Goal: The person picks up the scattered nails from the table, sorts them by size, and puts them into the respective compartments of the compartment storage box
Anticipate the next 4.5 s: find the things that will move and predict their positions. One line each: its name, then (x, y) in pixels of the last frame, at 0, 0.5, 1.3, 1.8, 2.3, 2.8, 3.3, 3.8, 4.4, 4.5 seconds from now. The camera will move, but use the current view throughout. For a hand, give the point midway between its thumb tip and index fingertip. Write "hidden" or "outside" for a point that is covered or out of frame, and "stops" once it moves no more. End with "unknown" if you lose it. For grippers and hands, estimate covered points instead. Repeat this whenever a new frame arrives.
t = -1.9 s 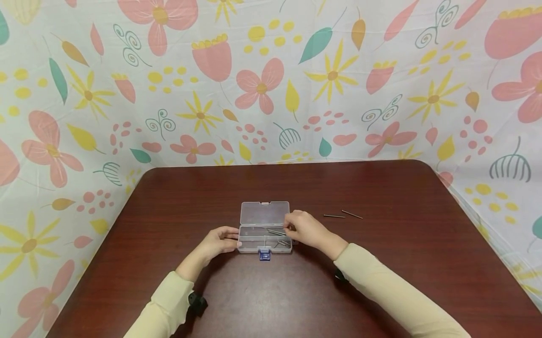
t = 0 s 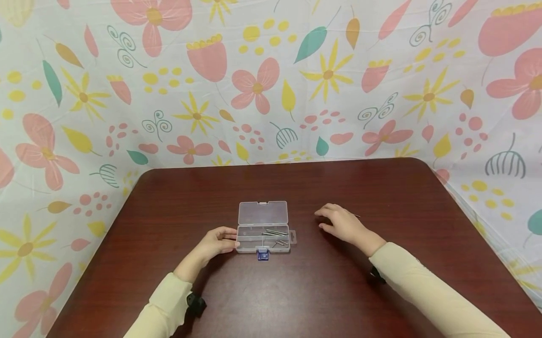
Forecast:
long metal nail: (329, 215) (327, 215) (328, 221) (328, 224) (329, 226) (328, 227) (321, 228) (314, 226) (292, 224) (287, 224)
right hand: (327, 219) (336, 218) (342, 221) (343, 225) (344, 227) (345, 228) (334, 229) (327, 227) (304, 225) (301, 225)

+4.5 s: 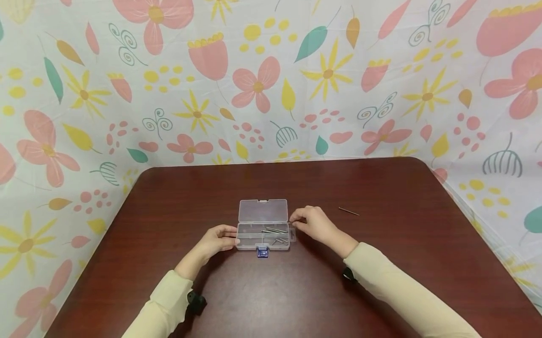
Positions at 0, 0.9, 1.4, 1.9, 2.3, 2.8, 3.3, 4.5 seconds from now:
long metal nail: (287, 223) (271, 227) (270, 229) hidden hidden hidden hidden hidden
right hand: (301, 223) (283, 227) (283, 226) (299, 221) (318, 217) (340, 211) (353, 211) (361, 216)

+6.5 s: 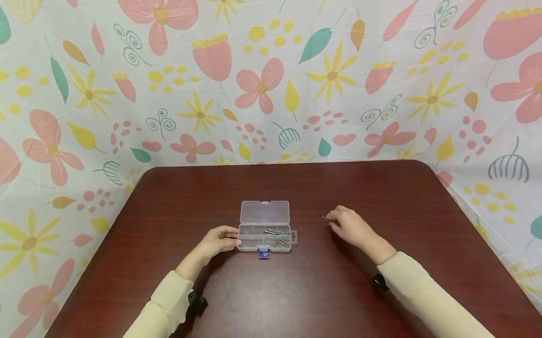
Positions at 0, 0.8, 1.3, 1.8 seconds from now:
long metal nail: (327, 219) (301, 222) (288, 223) hidden
right hand: (338, 222) (315, 225) (301, 226) unknown

